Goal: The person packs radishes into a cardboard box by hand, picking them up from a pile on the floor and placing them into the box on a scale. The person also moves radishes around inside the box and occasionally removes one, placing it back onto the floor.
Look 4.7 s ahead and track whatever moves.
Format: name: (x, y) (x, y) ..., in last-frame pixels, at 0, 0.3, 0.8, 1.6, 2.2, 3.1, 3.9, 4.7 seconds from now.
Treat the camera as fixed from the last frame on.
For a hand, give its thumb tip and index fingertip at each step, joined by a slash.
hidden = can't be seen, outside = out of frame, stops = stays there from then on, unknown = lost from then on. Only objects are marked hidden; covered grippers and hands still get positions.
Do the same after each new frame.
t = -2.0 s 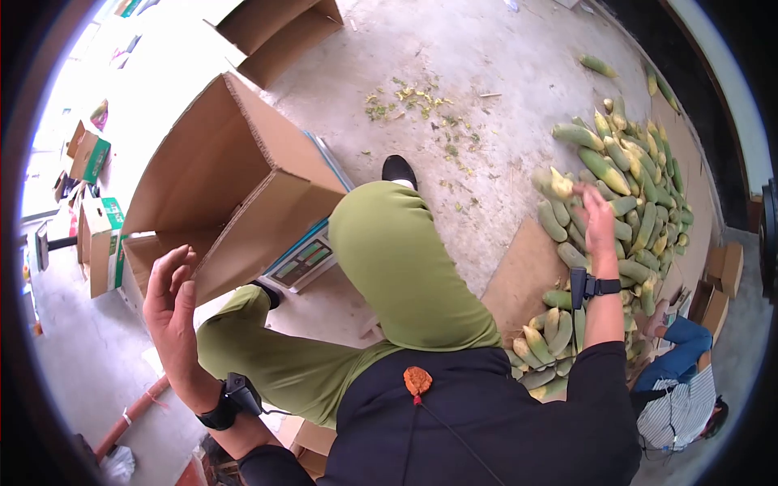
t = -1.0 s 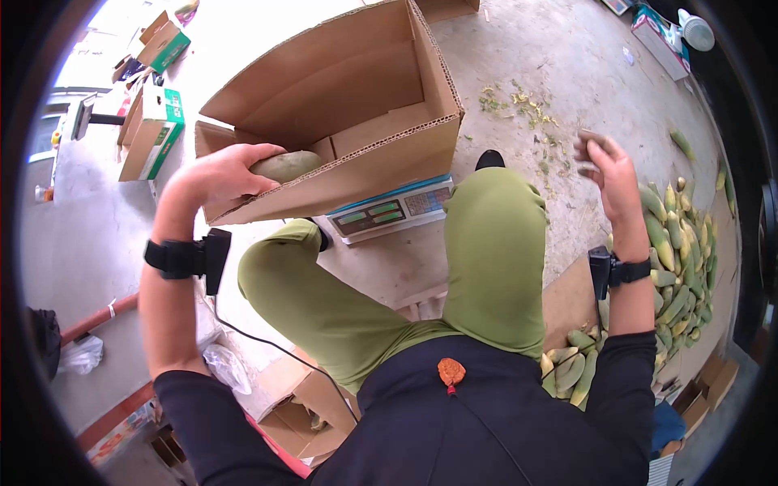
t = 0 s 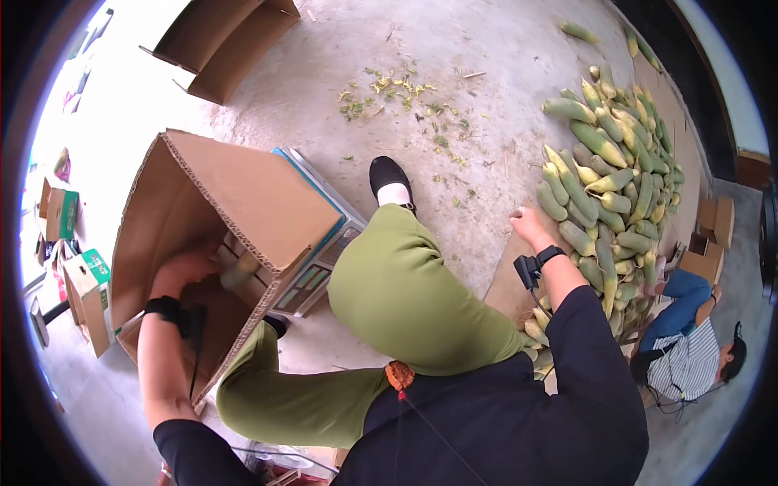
short green radish with yellow tip: (239, 271) (252, 299) stops
curved green radish: (551, 202) (551, 202) (554, 205) (491, 77) (193, 310) hidden (270, 263) (270, 263)
plump green radish: (556, 183) (556, 183) (556, 183) (556, 183) (556, 183) (556, 183) (578, 202) (108, 406)
left hand: (217, 273)/(220, 247) (179, 264)/(176, 228) (174, 315)/(167, 275) (197, 343)/(156, 286) (199, 353)/(181, 308) (236, 253)/(235, 238) (199, 299)/(192, 256) (186, 407)/(115, 326)
right hand: (511, 220)/(510, 217) (540, 201)/(549, 191) (536, 197)/(543, 185) (577, 77)/(552, 44) (182, 205)/(159, 180) (525, 207)/(529, 199) (547, 172)/(550, 173) (70, 239)/(63, 304)

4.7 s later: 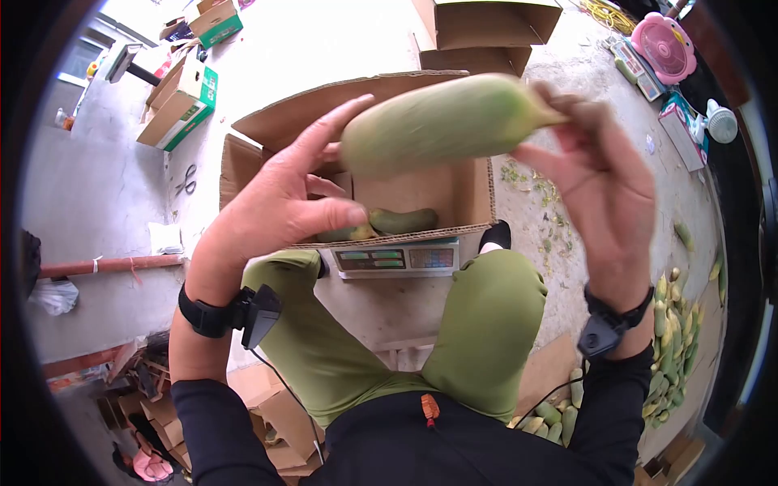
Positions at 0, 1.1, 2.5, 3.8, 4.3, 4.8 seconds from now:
plump green radish: (444, 122) (343, 197) (340, 204) stops
long slender green and yellow radish: (609, 335) (609, 335) (602, 325) (619, 187) (346, 157) (369, 149)
left hand: (372, 217)/(374, 111) (318, 198)/(332, 183) (309, 196)/(312, 179) (299, 202)/(302, 161) (282, 210)/(285, 134) (338, 162)/(331, 144)
right hand: (614, 119)/(583, 105) (539, 260)/(536, 256) (591, 345)/(606, 341) (623, 240)/(643, 216) (427, 192)/(399, 95) (568, 170)/(565, 161)

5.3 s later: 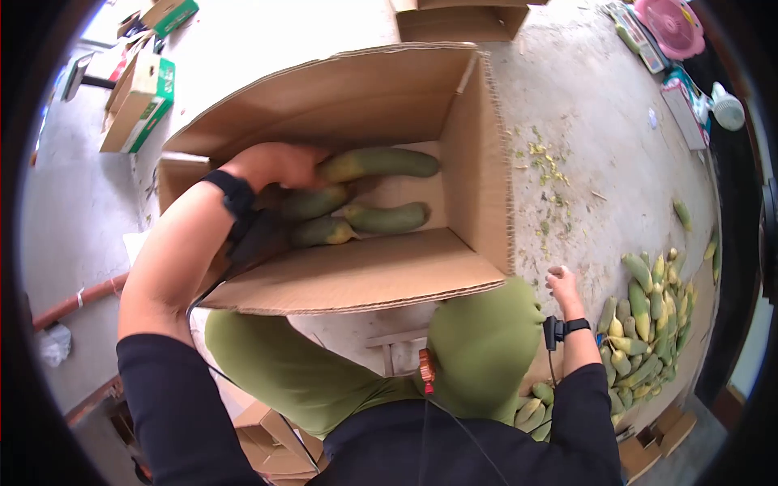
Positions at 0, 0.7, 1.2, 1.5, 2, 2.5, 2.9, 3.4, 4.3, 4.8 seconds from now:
thick half-green half-yellow radish: (637, 271) (637, 271) (637, 271) (639, 273) (639, 277) (630, 252) (613, 128) (304, 188) (372, 187) hidden
left hand: (325, 188)/(329, 160) (263, 225)/(268, 173) (237, 243)/(239, 212) (229, 232)/(229, 206) (231, 232)/(234, 209) (263, 243)/(263, 209) (241, 272)/(176, 164) (206, 263)/(196, 176) (356, 200)/(347, 201) (336, 166)/(354, 129)
right hand: (547, 276)/(548, 271) (551, 318)/(552, 315) (621, 269)/(626, 271) (629, 250)/(636, 256) (630, 265)/(633, 266) (641, 282)/(642, 269) (713, 267)/(698, 210) (511, 162)/(418, 116) (558, 231)/(552, 225) (604, 288)/(602, 284)

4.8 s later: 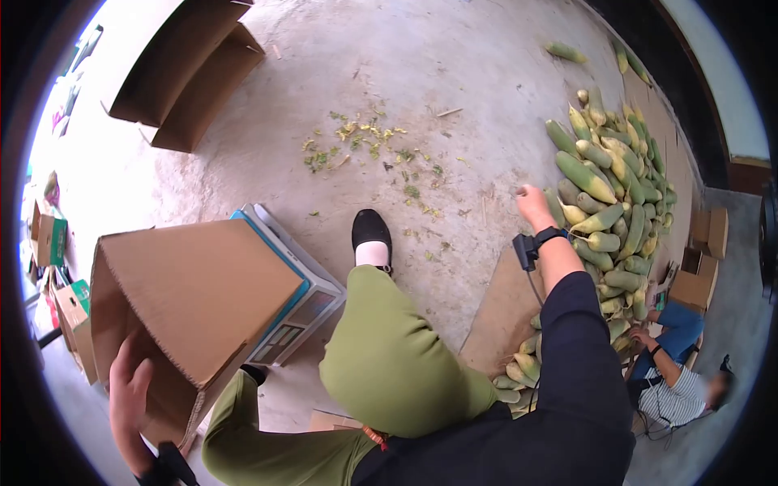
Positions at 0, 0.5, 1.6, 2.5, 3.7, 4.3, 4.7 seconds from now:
pale green blunt radish: (554, 207) (554, 207) (520, 182) (310, 259) (320, 273) (149, 449) (203, 328)
left hand: (149, 363)/(142, 327) (152, 393)/(144, 375) (143, 436)/(128, 416) (315, 310)/(265, 263) (323, 322)/(291, 274) outside/(131, 448) (194, 347)/(190, 318)
right hand: (522, 196)/(518, 192) (593, 207)/(594, 196) (536, 182)/(536, 168) (325, 230)/(311, 217) (345, 165)/(337, 146) (374, 212)/(366, 201) (382, 217)/(375, 209)

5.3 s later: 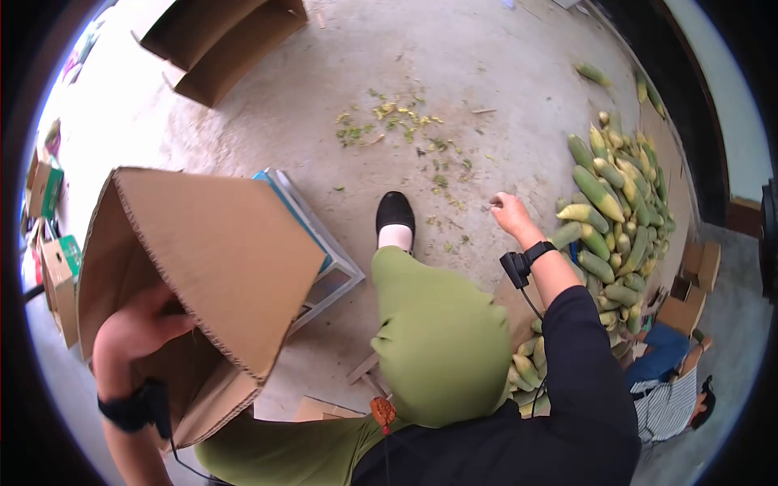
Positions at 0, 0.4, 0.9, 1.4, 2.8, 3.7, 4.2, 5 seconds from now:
tapered yellow and green radish: (583, 215) (583, 215) (583, 215) (590, 214) (129, 367) hidden hidden (216, 332)
stubby green radish with long root: (564, 236) (564, 236) (564, 236) (564, 236) (564, 236) (564, 236) (565, 235) (526, 163)
left hand: (190, 327)/(196, 289) (149, 358)/(136, 319) (148, 363)/(134, 325) (142, 371)/(129, 331) (153, 390)/(136, 331) (160, 330)/(159, 289) (137, 360)/(125, 329) (71, 360)/(46, 309)
right hand: (493, 208)/(492, 202) (559, 221)/(562, 222) (561, 213)/(561, 216) (572, 203)/(569, 209) (318, 31)/(296, 41) (501, 234)/(505, 233) (548, 233)/(554, 229) (529, 184)/(524, 172)

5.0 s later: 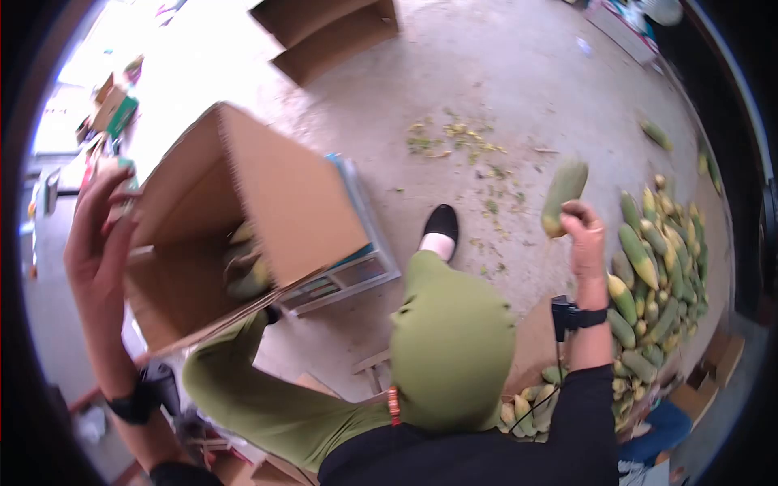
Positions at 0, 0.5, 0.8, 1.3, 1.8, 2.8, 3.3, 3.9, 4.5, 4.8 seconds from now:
stubby green radish with long root: (564, 197) (78, 314) (164, 259) (233, 231) (222, 254) stops
stout pale green radish with thin root: hidden hidden hidden hidden (586, 342) (588, 344) (569, 314) (537, 125) (149, 204) (205, 228)
left hand: (122, 217)/(120, 170) (135, 264)/(106, 197) (168, 281)/(163, 238) (224, 252)/(219, 222) (176, 244)/(180, 213) (159, 289)/(158, 265) (152, 279)/(152, 254) (116, 262)/(112, 226) (120, 288)/(123, 212) (190, 236)/(199, 219)
right hand: (565, 219)/(563, 207) (136, 263)/(123, 258) (372, 85)/(360, 78) (465, 209)/(459, 204) (514, 246)/(512, 242) (572, 328)/(573, 325) (563, 309)/(576, 293) (613, 130)/(619, 94) (114, 174)/(116, 130) (328, 84)/(320, 71)

